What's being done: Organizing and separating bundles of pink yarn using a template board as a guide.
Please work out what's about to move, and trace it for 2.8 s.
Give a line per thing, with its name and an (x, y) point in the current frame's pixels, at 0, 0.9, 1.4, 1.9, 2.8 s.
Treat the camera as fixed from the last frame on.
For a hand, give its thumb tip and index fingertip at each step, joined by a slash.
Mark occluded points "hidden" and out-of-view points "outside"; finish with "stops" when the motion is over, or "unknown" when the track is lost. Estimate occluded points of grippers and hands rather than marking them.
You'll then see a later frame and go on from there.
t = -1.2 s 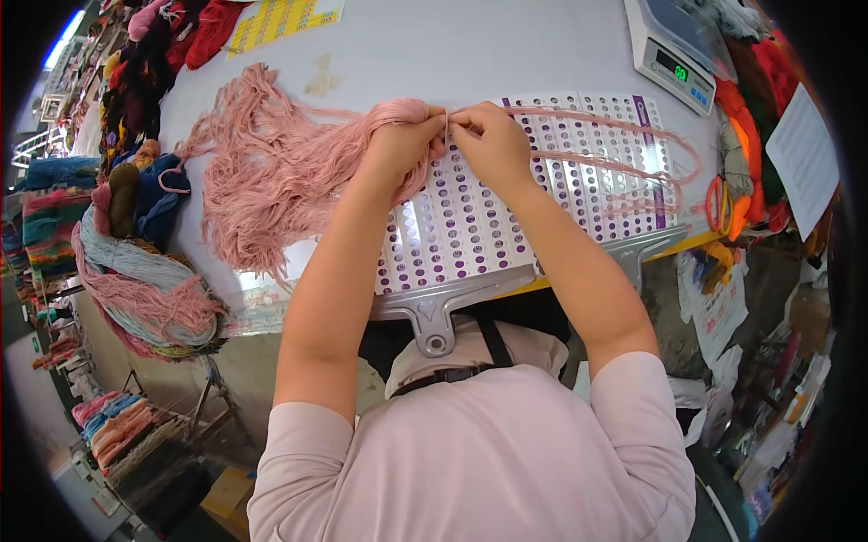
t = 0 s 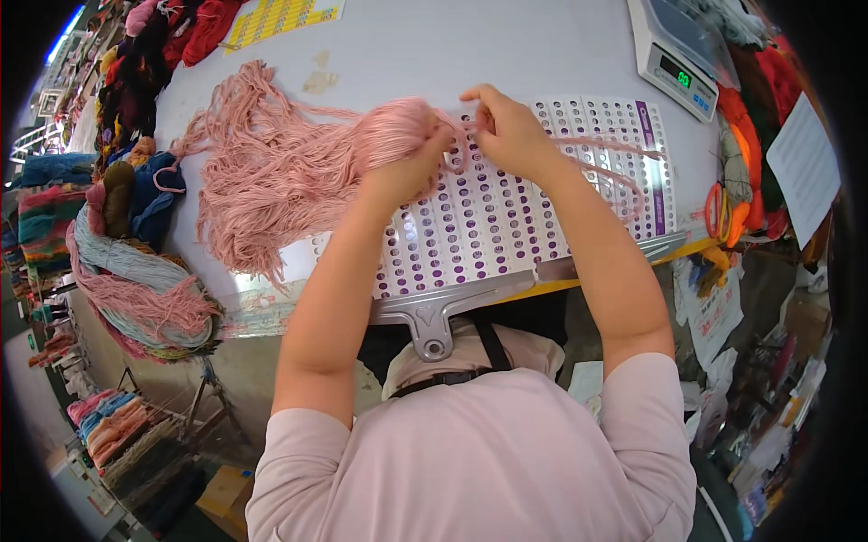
large pink yarn bundle: (309, 163) (271, 189) (257, 207) (256, 205) (248, 224)
left hand: (440, 140)/(435, 142) (346, 147)/(405, 131) (304, 192)/(371, 157) (288, 188)/(343, 150) (343, 257)/(321, 148)
right hand: (475, 130)/(464, 102) (380, 203)/(384, 188) (384, 232)/(375, 241) (382, 253)/(376, 248) (384, 263)/(380, 269)

